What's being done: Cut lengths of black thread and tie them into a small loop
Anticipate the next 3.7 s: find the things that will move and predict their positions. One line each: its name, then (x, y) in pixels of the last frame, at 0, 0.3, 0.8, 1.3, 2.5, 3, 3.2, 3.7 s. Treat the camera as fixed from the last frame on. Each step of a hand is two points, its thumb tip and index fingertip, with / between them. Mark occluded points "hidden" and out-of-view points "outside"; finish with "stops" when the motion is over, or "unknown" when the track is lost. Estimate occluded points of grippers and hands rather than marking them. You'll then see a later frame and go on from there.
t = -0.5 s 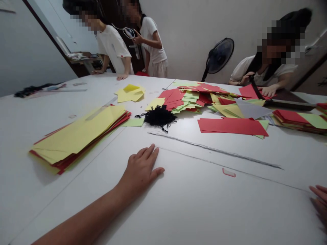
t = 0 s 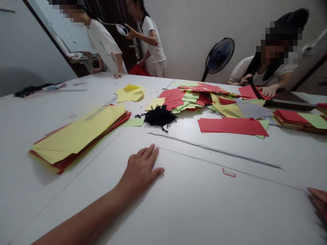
black thread snips: hidden hidden hidden outside (322, 198) (318, 198) (317, 198) outside
single length of black thread: (225, 167) (224, 167) (213, 162) (204, 159) stops
left hand: (162, 166)/(159, 149) (161, 165)/(158, 150) (203, 167)/(205, 162) (289, 186)/(285, 180) (291, 180)/(287, 180) (289, 179)/(288, 180) (289, 180)/(288, 181) (295, 182)/(289, 181)

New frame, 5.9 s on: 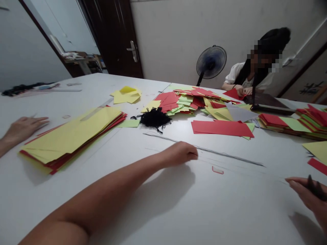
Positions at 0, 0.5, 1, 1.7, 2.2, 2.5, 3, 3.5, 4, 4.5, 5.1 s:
black thread snips: hidden (292, 174) (276, 170) (269, 169) (268, 170) (267, 170) (272, 171) (288, 169) (289, 170) (287, 170) (285, 168)
single length of black thread: (230, 163) (209, 152) hidden hidden hidden hidden hidden hidden hidden hidden hidden
left hand: (195, 158)/(196, 162) (153, 135)/(152, 139) (149, 134)/(148, 136) (151, 134)/(150, 136) (151, 134)/(150, 136) (151, 134)/(150, 136) (147, 133)/(148, 131) (164, 135)/(166, 135) (192, 152)/(196, 147) (193, 161)/(195, 151) (192, 164)/(195, 151)

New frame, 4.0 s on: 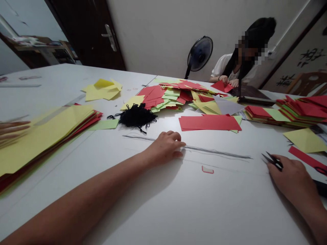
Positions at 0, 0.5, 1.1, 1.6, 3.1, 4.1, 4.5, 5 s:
left hand: (180, 153)/(184, 146) (182, 163)/(183, 152) (181, 166)/(183, 152) (180, 167)/(182, 151) (181, 169)/(181, 153) stops
right hand: (271, 160)/(270, 156) (269, 158)/(270, 157) (266, 158)/(267, 158) (199, 145)/(200, 148) (187, 146)/(190, 146) stops

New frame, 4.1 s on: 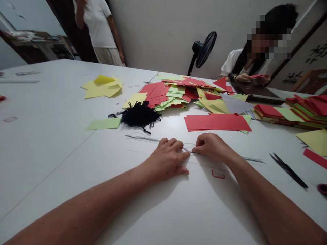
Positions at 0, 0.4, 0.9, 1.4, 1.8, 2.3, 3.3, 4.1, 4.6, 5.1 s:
right hand: (193, 149)/(198, 149) (193, 148)/(198, 149) (193, 149)/(198, 149) (194, 147)/(198, 148) (193, 149)/(198, 149) (193, 149)/(198, 149) (194, 141)/(200, 144) (195, 149)/(200, 148) (196, 146)/(201, 146) (193, 148)/(199, 148)

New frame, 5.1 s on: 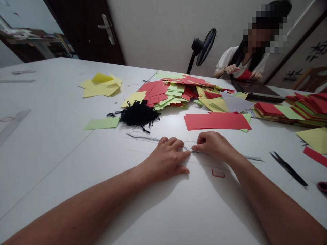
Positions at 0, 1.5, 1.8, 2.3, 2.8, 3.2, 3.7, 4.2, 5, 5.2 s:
left hand: (189, 172)/(189, 155) (195, 176)/(195, 152) (197, 178)/(194, 156) (195, 179)/(193, 159) stops
right hand: (193, 147)/(199, 147) (196, 147)/(202, 147) (197, 147)/(202, 147) (197, 146)/(203, 146) (200, 143)/(205, 144) (198, 144)/(204, 145) (198, 151)/(203, 150) stops

